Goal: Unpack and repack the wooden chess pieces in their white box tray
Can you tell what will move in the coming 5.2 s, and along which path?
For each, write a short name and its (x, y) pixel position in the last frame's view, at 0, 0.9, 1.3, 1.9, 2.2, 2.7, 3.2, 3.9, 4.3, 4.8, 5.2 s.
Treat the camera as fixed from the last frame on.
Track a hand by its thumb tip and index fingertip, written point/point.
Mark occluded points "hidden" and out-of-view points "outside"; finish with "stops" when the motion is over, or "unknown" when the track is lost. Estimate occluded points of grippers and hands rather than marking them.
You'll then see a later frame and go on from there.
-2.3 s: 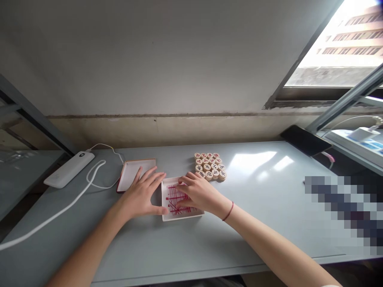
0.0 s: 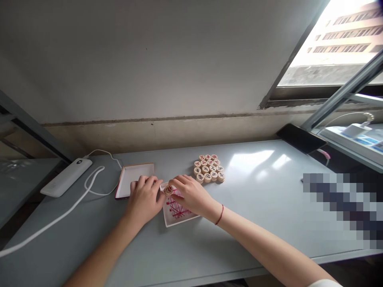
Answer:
stack of two round wooden chess pieces: (202, 158) (202, 158) (202, 157) (201, 158) (193, 154) (175, 189) (178, 190) (175, 188) stops
stack of two round wooden chess pieces: (208, 158) (208, 158) (208, 158) (208, 158) (208, 158) (208, 158) (208, 158) (208, 156) (208, 156) (204, 150) (179, 176)
left hand: (162, 191)/(164, 184) (171, 191)/(172, 183) (178, 189)/(178, 173) (174, 186)/(176, 178) (175, 184)/(176, 172) (175, 191)/(179, 190) (168, 193)/(175, 179) (175, 191)/(177, 186) (175, 194)/(176, 181) (177, 189)/(175, 175) (180, 186)/(182, 173)
right hand: (172, 195)/(169, 189) (201, 157)/(201, 153) (200, 160)/(199, 156) (201, 161)/(199, 158) (190, 158)/(188, 153) (189, 177)/(188, 173) (180, 193)/(177, 190) (203, 162)/(200, 159) (205, 159)/(204, 155) (200, 155)/(198, 148) (178, 182)/(174, 171)

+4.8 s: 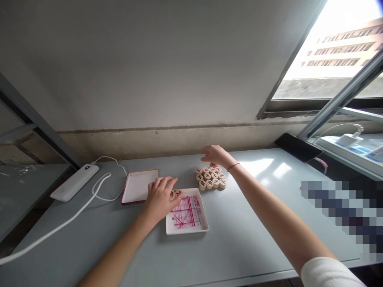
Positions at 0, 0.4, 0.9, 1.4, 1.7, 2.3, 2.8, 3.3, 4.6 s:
stack of two round wooden chess pieces: (206, 156) (183, 180) (186, 195) (188, 194) stops
stack of two round wooden chess pieces: (218, 164) (218, 164) (218, 164) (218, 164) (218, 164) (216, 163) (204, 168) (195, 186) (194, 192)
left hand: (181, 193)/(179, 180) (184, 190)/(186, 178) (184, 197)/(188, 196) (181, 199)/(184, 185) (182, 200)/(186, 190) (186, 198)/(188, 189) (190, 191)/(191, 177) (192, 190)/(196, 184) (176, 200)/(181, 191)
right hand: (203, 161)/(201, 154) (182, 186)/(179, 176) (197, 180)/(194, 177) (189, 197)/(185, 192) (188, 197)/(187, 195) (213, 164)/(217, 166) (201, 171)/(201, 168) (194, 189)/(196, 187) (198, 195)/(195, 195)

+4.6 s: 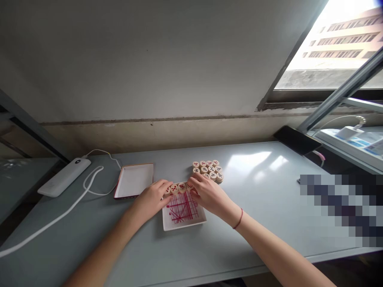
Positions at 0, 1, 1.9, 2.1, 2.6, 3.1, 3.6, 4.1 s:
stack of two round wooden chess pieces: (196, 164) (172, 181) (172, 198) (171, 200) (168, 200) stops
stack of two round wooden chess pieces: (203, 163) (203, 163) (203, 163) (203, 163) (203, 163) (203, 161) (188, 164) (177, 191)
left hand: (171, 195)/(176, 186) (172, 190)/(174, 176) (158, 191)/(167, 191) (158, 190)/(169, 185) (158, 192)/(171, 184) (159, 193)/(171, 184) (167, 191)/(172, 180) (175, 196)/(179, 189)
right hand: (193, 190)/(190, 190) (169, 183)/(171, 181) (174, 203)/(169, 202) (174, 203)/(171, 199) (186, 178)/(187, 177) (198, 166)/(200, 162) (184, 168)/(184, 164) (181, 181)/(182, 180)

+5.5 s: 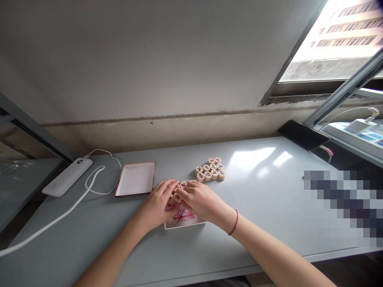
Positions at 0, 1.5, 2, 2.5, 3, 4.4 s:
stack of two round wooden chess pieces: (211, 161) (193, 171) (185, 192) (187, 196) (186, 195) hidden
stack of two round wooden chess pieces: (218, 160) (218, 160) (218, 160) (218, 160) (218, 160) (188, 186)
left hand: (171, 203)/(181, 184) (188, 191)/(186, 172) (186, 193)/(191, 187) (181, 197)/(188, 186) (178, 202)/(187, 182) (188, 193)/(192, 183)
right hand: (182, 196)/(179, 197) (191, 176)/(187, 167) (193, 179)/(191, 178) (193, 195)/(188, 190) (189, 196)/(189, 198) (186, 190)/(186, 186)

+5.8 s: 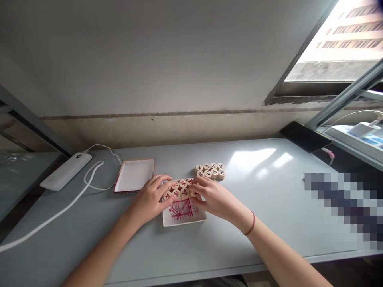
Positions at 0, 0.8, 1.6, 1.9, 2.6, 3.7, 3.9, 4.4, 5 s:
stack of two round wooden chess pieces: (199, 167) (199, 167) (197, 168) (176, 181) (173, 204) (170, 198) stops
stack of two round wooden chess pieces: (207, 167) (207, 167) (207, 167) (207, 167) (207, 167) (206, 165) (206, 164) (197, 160) (179, 193)
left hand: (173, 194)/(177, 184) (174, 207)/(178, 185) (178, 233)/(180, 185) (175, 195)/(177, 178) (167, 205)/(171, 206) (175, 226)/(179, 184) (175, 223)/(179, 184) (177, 203)/(176, 175) (182, 193)/(185, 195)
right hand: (194, 195)/(192, 197) (195, 194)/(197, 195) (196, 165)/(195, 166) (175, 183)/(176, 178) (186, 192)/(178, 187) (202, 163)/(201, 161) (202, 164)/(203, 162) (194, 163)/(195, 160) (193, 171)/(192, 172)

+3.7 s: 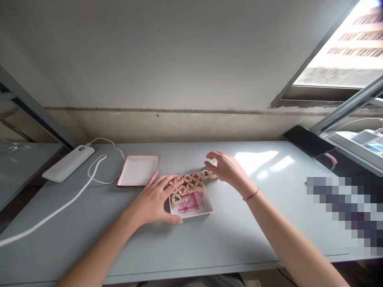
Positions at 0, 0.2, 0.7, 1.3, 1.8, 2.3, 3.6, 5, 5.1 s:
stack of two round wooden chess pieces: (211, 164) (210, 164) (203, 159) (184, 191) (187, 195) (184, 193) (181, 188) stops
stack of two round wooden chess pieces: (218, 165) (218, 165) (218, 165) (218, 165) (218, 165) (218, 165) hidden (193, 188) (193, 188)
left hand: (179, 223)/(184, 182) (178, 220)/(184, 182) (182, 201)/(182, 173) (187, 191)/(190, 193) (186, 197)/(188, 185) (183, 220)/(189, 176) (179, 208)/(185, 172) (190, 191)/(189, 183) (189, 197)/(187, 179)
right hand: (207, 162)/(206, 160) (207, 163)/(207, 161) (200, 162)/(201, 159) (200, 169)/(199, 171) (196, 192)/(187, 187) (189, 196)/(189, 199) (204, 165)/(204, 162) (201, 182)/(195, 179) (201, 186)/(195, 183)

